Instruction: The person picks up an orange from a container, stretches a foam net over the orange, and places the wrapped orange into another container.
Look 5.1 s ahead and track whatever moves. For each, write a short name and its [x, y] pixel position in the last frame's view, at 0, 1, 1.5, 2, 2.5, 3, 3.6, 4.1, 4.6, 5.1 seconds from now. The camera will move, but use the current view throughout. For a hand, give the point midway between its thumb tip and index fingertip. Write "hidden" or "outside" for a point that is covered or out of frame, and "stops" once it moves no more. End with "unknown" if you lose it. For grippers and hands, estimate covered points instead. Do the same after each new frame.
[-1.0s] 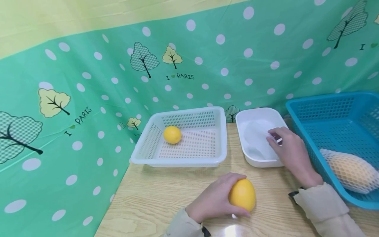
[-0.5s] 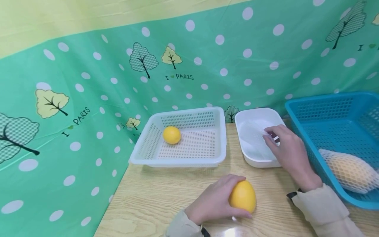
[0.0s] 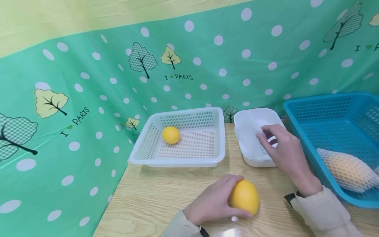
white foam net sleeve: [250, 137] [247, 139] [247, 142] [240, 148] [236, 151] [234, 153] [227, 157] [235, 159] stops
left hand: [246, 198] [247, 198] [245, 195] [240, 175] [236, 169] [229, 169] [223, 171] [230, 172] [230, 169] [228, 167]
right hand: [259, 134] [255, 139] [253, 141] [244, 146] [238, 149] [241, 154] [227, 169] [242, 168] [248, 168] [248, 167]

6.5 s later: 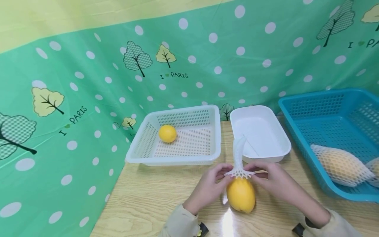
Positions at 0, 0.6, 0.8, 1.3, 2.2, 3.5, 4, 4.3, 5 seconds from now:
white foam net sleeve: [239, 161] [239, 165] [238, 166] [237, 171] [240, 172] [240, 178] [240, 183] [242, 189] [245, 192]
left hand: [234, 172] [239, 186] [238, 188] [238, 193] [238, 195] [236, 185] [237, 190] [240, 195] [239, 197]
right hand: [245, 175] [244, 180] [244, 182] [244, 187] [241, 183] [241, 185] [244, 176] [244, 178] [248, 180]

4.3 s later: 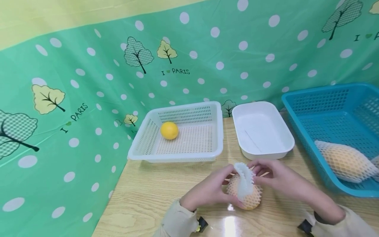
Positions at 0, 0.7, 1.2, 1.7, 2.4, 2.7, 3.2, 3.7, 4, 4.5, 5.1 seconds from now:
right hand: [247, 175] [251, 176] [250, 175] [243, 186] [250, 192] [250, 192] [251, 196] [251, 198] [251, 198] [252, 194] [246, 190]

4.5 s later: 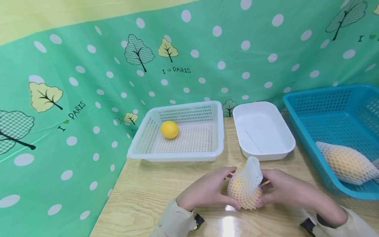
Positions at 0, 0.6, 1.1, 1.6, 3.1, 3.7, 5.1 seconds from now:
large oval orange: [245, 190] [244, 190] [244, 190] [244, 190] [245, 190] [245, 191] [244, 180]
left hand: [239, 189] [241, 189] [239, 190] [240, 191] [240, 189] [241, 191] [236, 175]
right hand: [253, 194] [247, 190] [247, 193] [250, 196] [246, 190] [249, 195] [250, 174]

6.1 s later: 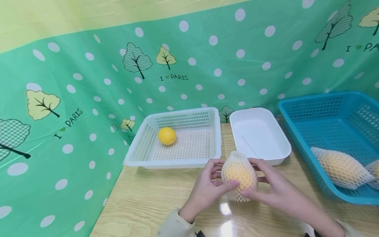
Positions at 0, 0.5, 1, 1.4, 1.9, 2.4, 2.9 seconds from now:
large oval orange: [239, 177] [243, 172] [246, 173] [249, 170] [255, 167] [283, 158] [313, 145]
white foam net sleeve: [239, 176] [243, 171] [246, 173] [249, 170] [255, 167] [283, 158] [312, 145]
left hand: [232, 173] [235, 169] [237, 171] [240, 169] [239, 168] [226, 164] [210, 158]
right hand: [241, 176] [240, 172] [241, 173] [242, 170] [249, 168] [277, 158] [310, 143]

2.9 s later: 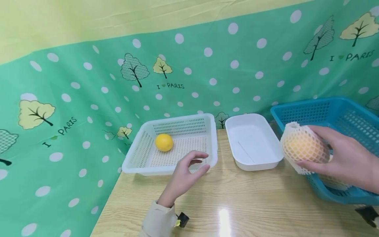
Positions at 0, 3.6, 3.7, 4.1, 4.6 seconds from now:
large oval orange: [304, 148] hidden hidden [352, 145] [352, 145]
white foam net sleeve: [303, 148] hidden hidden [351, 144] [351, 144]
left hand: [207, 163] [162, 135] stops

